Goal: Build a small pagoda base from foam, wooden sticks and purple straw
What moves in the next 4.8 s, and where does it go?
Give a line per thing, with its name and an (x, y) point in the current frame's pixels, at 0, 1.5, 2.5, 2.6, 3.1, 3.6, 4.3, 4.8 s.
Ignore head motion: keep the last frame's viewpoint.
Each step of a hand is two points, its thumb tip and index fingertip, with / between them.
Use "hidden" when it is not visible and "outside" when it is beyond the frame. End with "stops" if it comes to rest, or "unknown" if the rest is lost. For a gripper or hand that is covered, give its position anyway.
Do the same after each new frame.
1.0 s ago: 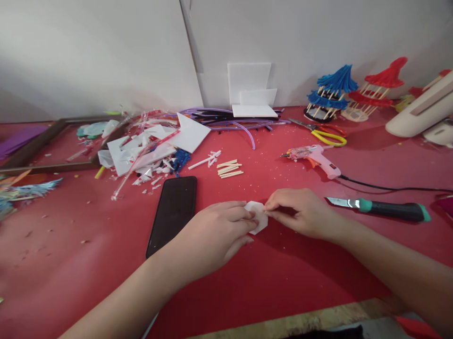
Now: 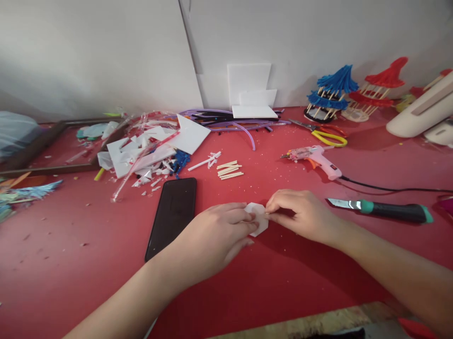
white octagonal foam piece: hidden (257, 219) (257, 219) (257, 219) (257, 220) (256, 219) (254, 222) (248, 214)
short wooden stick: (265, 214) (260, 204) (259, 204) (259, 204) (259, 205) (259, 205) (274, 192) (267, 204)
right hand: (270, 213)/(268, 217) (264, 204)/(262, 207) (261, 205)/(263, 208) (263, 205)/(263, 208) (261, 205)/(264, 208) (263, 202)/(261, 207) (278, 192)/(273, 190) (272, 205)/(265, 204)

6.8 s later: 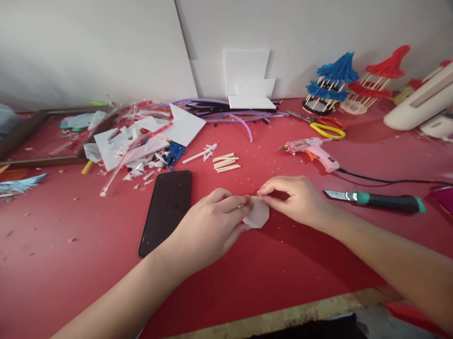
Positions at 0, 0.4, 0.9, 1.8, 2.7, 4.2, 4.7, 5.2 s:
short wooden stick: (258, 197) (257, 197) (258, 199) (265, 192) (267, 206) (266, 206) stops
right hand: (263, 198)/(261, 200) (262, 197)/(260, 200) (260, 198)/(261, 202) (267, 194)/(263, 195) (270, 206)/(264, 207) (270, 204)/(270, 209) (271, 204)/(274, 211) (269, 204)/(274, 210)

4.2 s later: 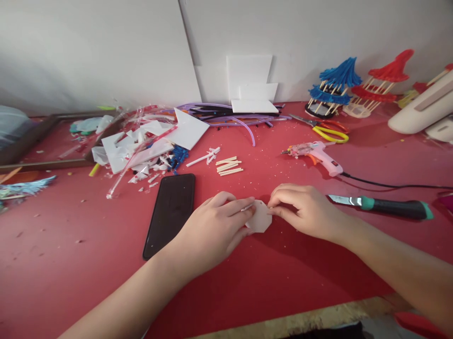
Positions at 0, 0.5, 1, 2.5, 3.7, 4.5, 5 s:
short wooden stick: (269, 210) (270, 212) (267, 211) (264, 198) (260, 198) stops
right hand: (273, 208)/(273, 213) (274, 208)/(277, 215) (272, 208)/(277, 215) (269, 197)/(266, 199) (267, 200)/(264, 203) stops

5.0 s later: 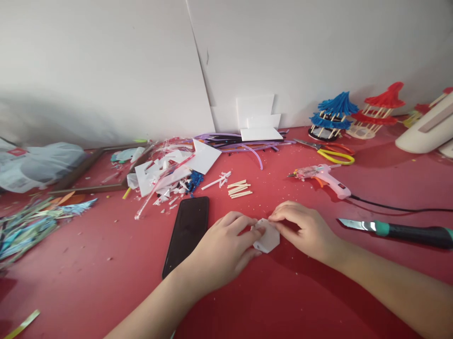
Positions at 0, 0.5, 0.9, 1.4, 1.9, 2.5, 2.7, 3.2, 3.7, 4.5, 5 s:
right hand: (276, 221)/(272, 224) (278, 220)/(272, 222) (277, 221)/(272, 223) (276, 220)/(269, 220) (278, 219)/(274, 224) (278, 218)/(276, 227) (279, 218)/(277, 227) (280, 218)/(277, 229) (276, 219)/(273, 226) (271, 220)/(280, 231) (278, 215)/(277, 219)

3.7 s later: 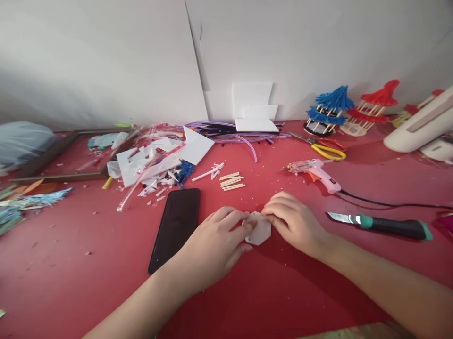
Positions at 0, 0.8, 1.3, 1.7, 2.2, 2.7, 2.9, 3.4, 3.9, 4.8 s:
right hand: (268, 214)/(264, 220) (263, 214)/(271, 225) (270, 209)/(269, 214) (272, 212)/(269, 208) (271, 217)/(268, 219) (271, 219)/(266, 222) (272, 220)/(266, 222) (273, 220)/(262, 222) (274, 218)/(267, 222) (276, 214)/(269, 221)

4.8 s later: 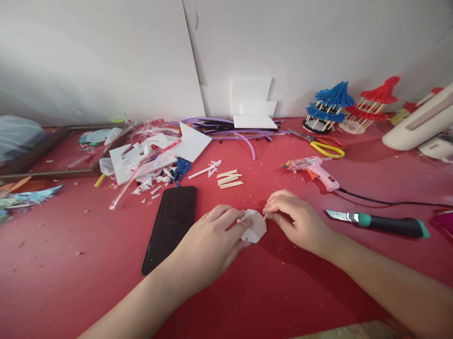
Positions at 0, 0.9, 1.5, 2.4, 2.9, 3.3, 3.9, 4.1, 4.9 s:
left hand: (242, 239)/(254, 224) (244, 240)/(253, 224) (243, 241)/(252, 225) (244, 239)/(253, 228) (243, 239)/(252, 226) (243, 238)/(254, 226) (244, 241)/(254, 223) (247, 252)/(247, 217) (243, 240)/(251, 222)
right hand: (273, 212)/(266, 219) (270, 216)/(265, 222) (269, 217)/(271, 226) (266, 216)/(273, 229) (266, 218)/(277, 229) (265, 217)/(276, 228) (270, 215)/(269, 221) (276, 210)/(264, 209) (268, 218)/(263, 218)

